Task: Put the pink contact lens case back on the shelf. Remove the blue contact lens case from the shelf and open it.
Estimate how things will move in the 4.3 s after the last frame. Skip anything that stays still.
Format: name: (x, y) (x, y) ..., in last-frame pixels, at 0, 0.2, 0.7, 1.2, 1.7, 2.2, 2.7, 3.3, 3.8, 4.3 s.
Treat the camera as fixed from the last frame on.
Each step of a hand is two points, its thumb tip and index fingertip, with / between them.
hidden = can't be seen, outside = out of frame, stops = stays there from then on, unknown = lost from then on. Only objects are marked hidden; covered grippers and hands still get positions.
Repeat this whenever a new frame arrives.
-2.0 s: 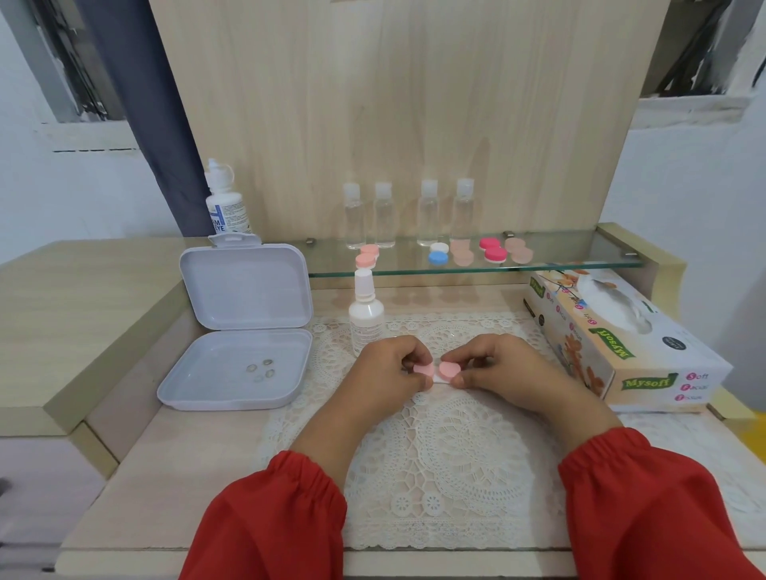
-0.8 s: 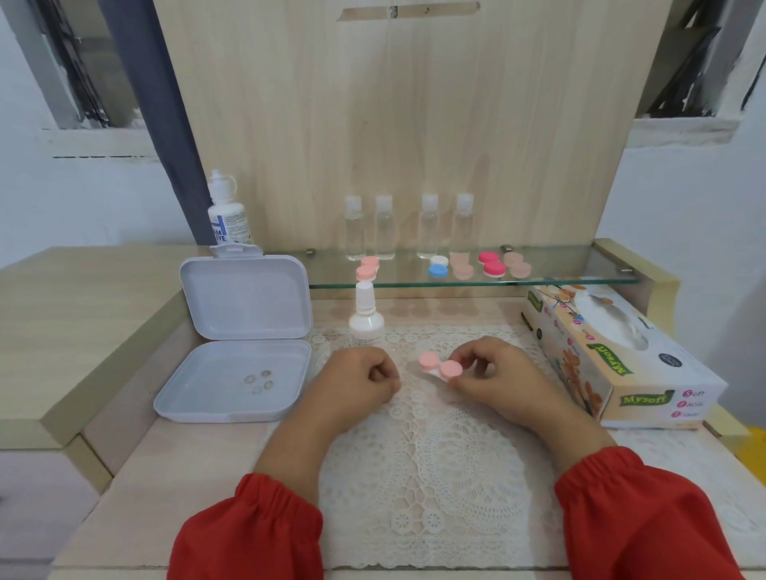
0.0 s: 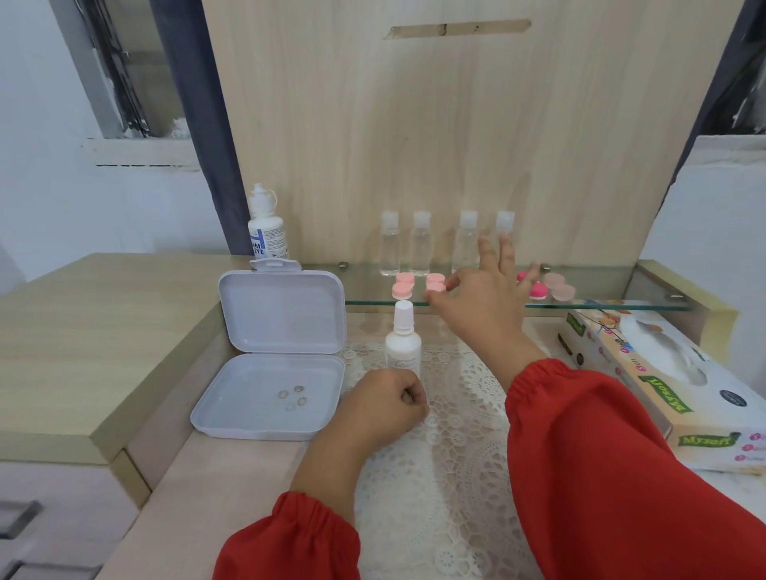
translucent contact lens case base: (477, 290) (477, 289) (476, 288) (479, 336) (481, 409) (481, 413) stops
white lens case cap: (478, 280) (477, 279) (476, 278) (469, 325) (467, 402) (467, 407) stops
blue lens case cap: (478, 290) (478, 289) (477, 288) (488, 337) (494, 405) stops
left hand: (422, 406)/(425, 409) (422, 405)/(425, 409) (422, 406)/(425, 411) (424, 407)/(425, 409) (468, 403)/(472, 378) (472, 403)/(475, 388) (464, 411)/(477, 385) (477, 418)/(465, 402) (469, 412)/(471, 391) (469, 411)/(469, 404)
right hand: (435, 292)/(446, 296) (438, 289)/(454, 278) (477, 289)/(488, 285) (480, 339)/(483, 334) (485, 413)/(480, 404) (483, 421)/(480, 404) stops

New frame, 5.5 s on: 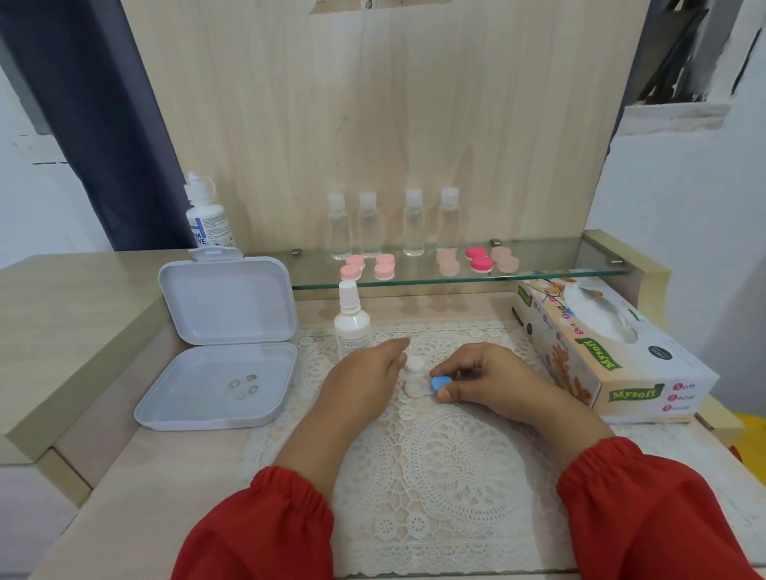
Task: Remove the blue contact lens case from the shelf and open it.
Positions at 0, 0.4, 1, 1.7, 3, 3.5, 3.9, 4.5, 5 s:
blue lens case cap: (440, 384) (440, 380) (439, 382) (440, 383) (440, 384) (440, 383) (439, 379) (436, 364) (436, 365)
left hand: (405, 351)/(411, 337) (424, 392)/(417, 378) (423, 396)/(416, 381) (420, 394)/(415, 380) (419, 395)/(415, 377) (420, 396)/(416, 380) (420, 395)/(417, 380) (421, 396)/(416, 379) (421, 393)/(408, 373)
right hand: (431, 397)/(427, 376) (427, 393)/(431, 368) (428, 398)/(433, 380) (431, 396)/(427, 369) (436, 394)/(427, 376) (433, 396)/(426, 373) (432, 384)/(432, 376) (433, 366)/(432, 358) (433, 367)/(429, 359)

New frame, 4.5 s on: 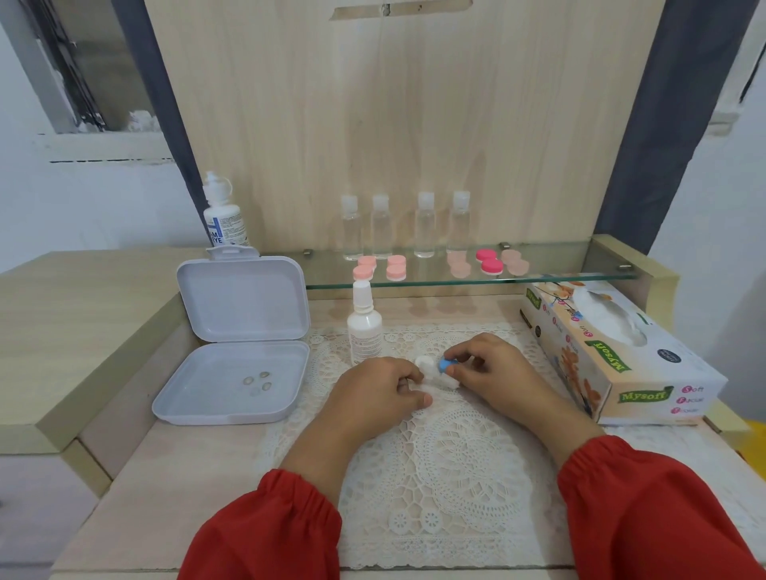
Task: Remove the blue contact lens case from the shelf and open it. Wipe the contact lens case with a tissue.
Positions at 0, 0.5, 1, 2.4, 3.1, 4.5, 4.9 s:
translucent contact lens case base: (436, 381) (433, 381) (429, 384) (254, 355) (314, 338) (432, 385) (432, 385)
left hand: (432, 395)/(427, 379) (432, 392)/(419, 373) (422, 388)/(425, 352) (254, 360)/(251, 339) (310, 343)/(301, 333) (420, 383)/(417, 360) (419, 382)/(416, 360)
right hand: (444, 366)/(442, 359) (444, 368)/(440, 359) (452, 358)/(443, 350) (439, 344)/(452, 381) (478, 326)/(464, 359) (600, 310)/(602, 322) (610, 287)/(608, 288)

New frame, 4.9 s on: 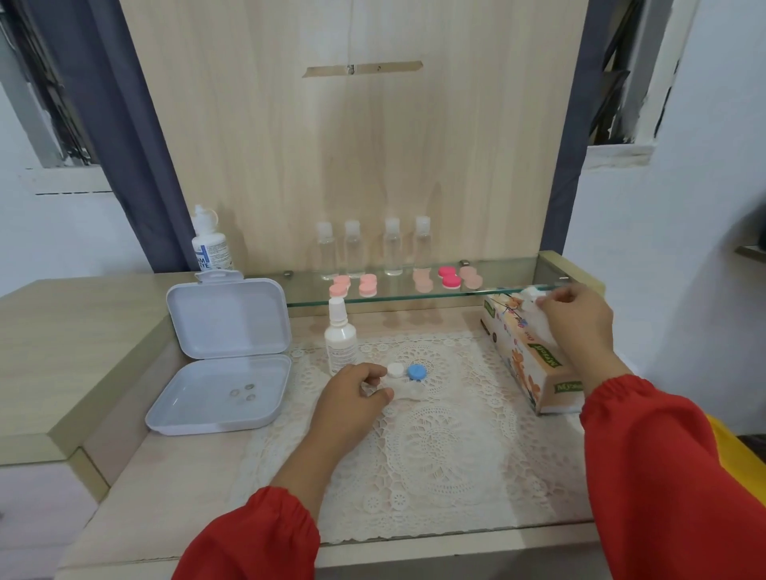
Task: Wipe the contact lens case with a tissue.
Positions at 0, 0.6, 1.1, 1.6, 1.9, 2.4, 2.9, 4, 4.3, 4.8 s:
white tissue: (535, 313) (402, 369) (383, 399) (396, 408) (372, 369) (384, 379) (373, 361) (378, 372) stops
left hand: (389, 385)/(386, 366) (367, 350)/(384, 371) (357, 367)/(369, 361) (398, 387)/(394, 389) (378, 352)/(365, 362) (400, 380)/(392, 389) (366, 373)/(367, 352) (376, 360)/(380, 364) (382, 415)/(382, 416) (368, 362)/(378, 370)
right hand: (547, 296)/(546, 297) (410, 348)/(412, 351) (411, 392)/(408, 367) (404, 392)/(406, 378) stops

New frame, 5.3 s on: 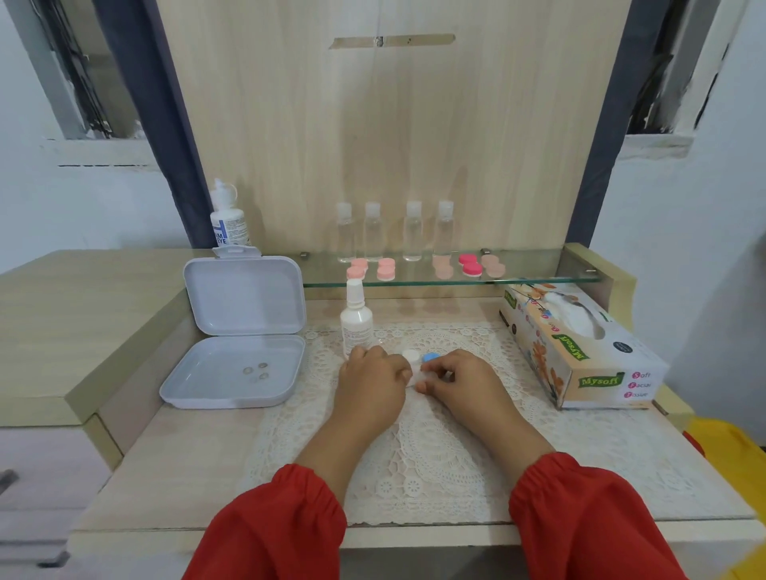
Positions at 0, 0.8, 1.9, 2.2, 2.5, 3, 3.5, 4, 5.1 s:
translucent contact lens case base: (416, 378) (439, 373) (424, 376) (426, 377) (428, 373) (425, 364) (429, 357) (430, 357) (418, 351)
white tissue: (408, 374) hidden (405, 366) (409, 374) (407, 366) (417, 360) (413, 358) (426, 342) (412, 336)
left hand: (401, 363)/(410, 369) (428, 362)/(437, 359) (410, 365)/(415, 350) (415, 372)/(418, 355) (419, 371)/(421, 363) (409, 353)/(421, 356) (409, 346)/(421, 354) (426, 354)/(428, 339) (396, 340)/(412, 328)
right hand: (414, 381)/(419, 364) (433, 381)/(441, 336) (424, 387)/(422, 360) (417, 381)/(419, 374) (426, 383)/(421, 371) (427, 376)/(424, 355) (430, 359)/(433, 338) (435, 354)/(435, 344) (432, 354)/(429, 339)

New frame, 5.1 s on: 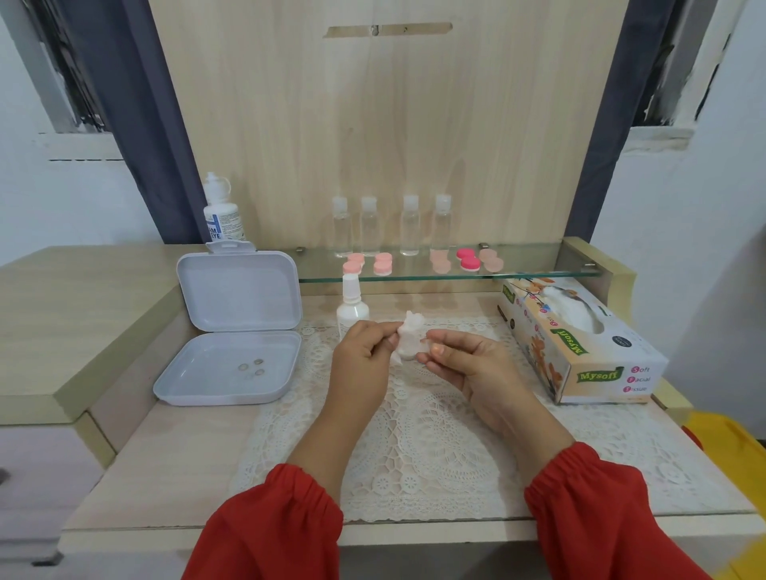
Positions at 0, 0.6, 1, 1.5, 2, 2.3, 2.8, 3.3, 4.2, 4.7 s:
translucent contact lens case base: (415, 347) (417, 364) (419, 359) (426, 346) (427, 344) (427, 343) (418, 349) (411, 347) stops
white tissue: (409, 331) (405, 363) (394, 354) (392, 337) (404, 342) (405, 343) (411, 338) (426, 341) (423, 337) (422, 352)
left hand: (393, 335)/(408, 323) (420, 362)/(426, 358) (412, 363)/(403, 352) (374, 338)/(383, 320) (396, 343)/(389, 323) (396, 343)/(389, 317) (417, 350)/(412, 325) (421, 354)/(421, 331) (412, 365)/(417, 336) (411, 355)/(413, 328)
right hand: (430, 350)/(426, 335) (422, 364)/(418, 348) (414, 372)/(412, 351) (430, 347)/(432, 327) (425, 348)/(429, 326) (430, 345)/(434, 324) (419, 369)/(423, 328) (436, 338)/(423, 347) (437, 346)/(415, 337) (429, 342)/(433, 329)

